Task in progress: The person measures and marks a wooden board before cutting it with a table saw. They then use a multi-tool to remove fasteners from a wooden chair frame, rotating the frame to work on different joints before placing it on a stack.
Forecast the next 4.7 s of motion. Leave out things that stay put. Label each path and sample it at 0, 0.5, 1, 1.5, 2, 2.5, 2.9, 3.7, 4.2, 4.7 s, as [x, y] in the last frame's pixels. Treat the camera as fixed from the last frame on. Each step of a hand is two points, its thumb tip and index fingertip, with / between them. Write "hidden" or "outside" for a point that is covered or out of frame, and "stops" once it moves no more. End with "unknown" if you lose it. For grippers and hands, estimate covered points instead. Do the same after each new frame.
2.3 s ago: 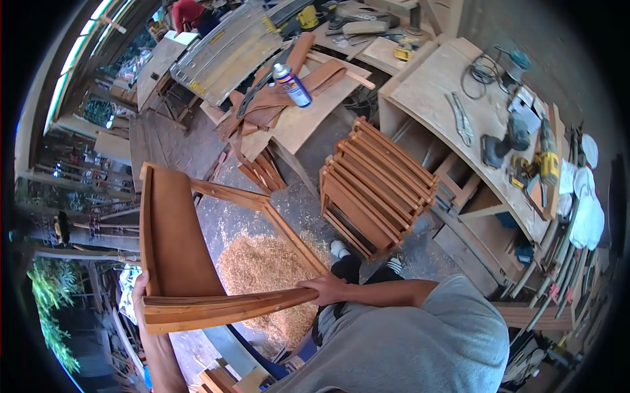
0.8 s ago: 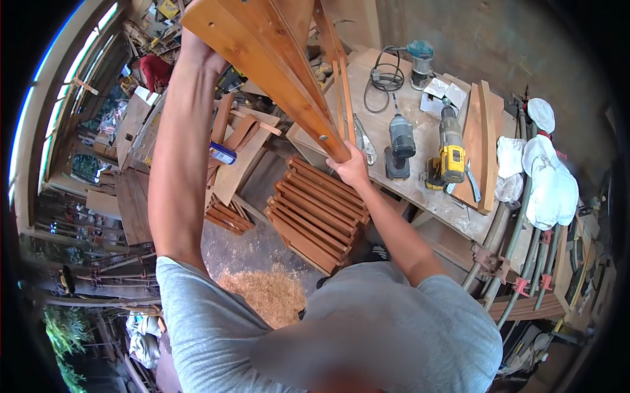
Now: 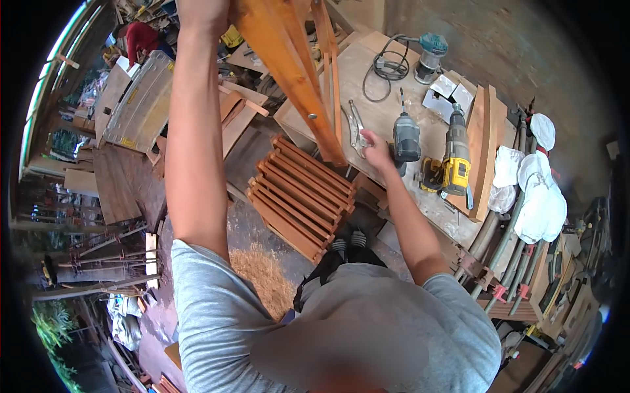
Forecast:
wooden chair frame with leather panel: [290, 59] [296, 67] [313, 84] [330, 45] [332, 31] [332, 34] [322, 34] [303, 48] [275, 100] [135, 148]
silver locking pliers: [355, 128] [364, 125] [378, 198] [464, 214] [475, 177] [472, 177] [460, 199] stops
left hand: outside outside outside outside outside outside outside outside [64, 107]/[71, 88] [42, 243]/[41, 210]
right hand: [360, 149]/[361, 129] [358, 145]/[369, 136] [375, 223]/[383, 211] [450, 228]/[459, 223] [466, 190]/[476, 186] [461, 192]/[473, 183] [499, 200]/[508, 194] [305, 10]/outside [561, 217]/[571, 111] unknown

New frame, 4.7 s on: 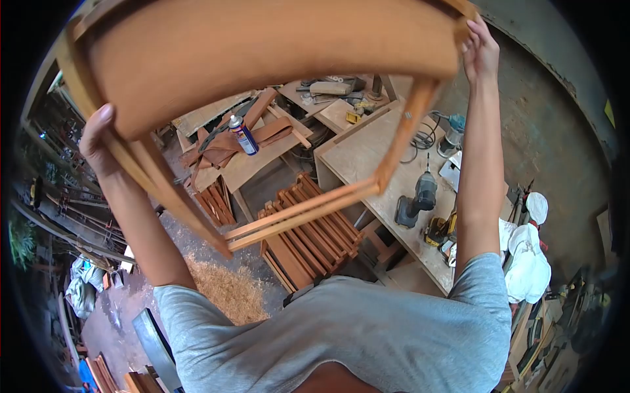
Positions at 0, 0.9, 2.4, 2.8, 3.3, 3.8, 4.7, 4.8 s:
wooden chair frame with leather panel: [271, 98] [424, 92] [409, 75] [309, 80] [205, 138] [309, 109] [424, 101] [429, 105]
left hand: [103, 112]/[117, 90] [443, 116]/[405, 76] [429, 109]/[386, 75] [293, 88]/[245, 51] [70, 265]/[54, 171] [151, 25]/[142, 21] [440, 74]/[434, 37] [460, 96]/[457, 57]
right hand: [473, 25]/[467, 15] [444, 122]/[449, 104] [421, 108]/[425, 99] [440, 129]/[439, 120] [416, 136]/[383, 114] [468, 212]/[463, 190] [399, 168]/[416, 168] [392, 172]/[412, 171]

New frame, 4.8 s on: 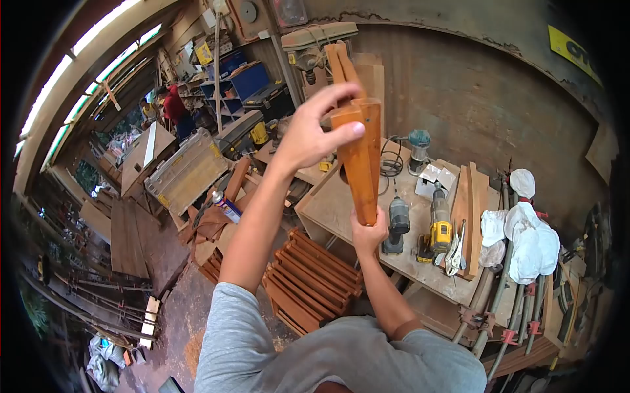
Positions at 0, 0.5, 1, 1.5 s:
wooden chair frame with leather panel: [358, 142] [353, 142] [366, 140] [253, 178]
left hand: [362, 130]/[357, 92] [357, 131]/[352, 96] [221, 110]/[220, 102] [112, 203]/[117, 187]
right hand: [354, 211]/[372, 204] [354, 215]/[367, 206] [416, 248]/[423, 223] [381, 169]/[383, 153]

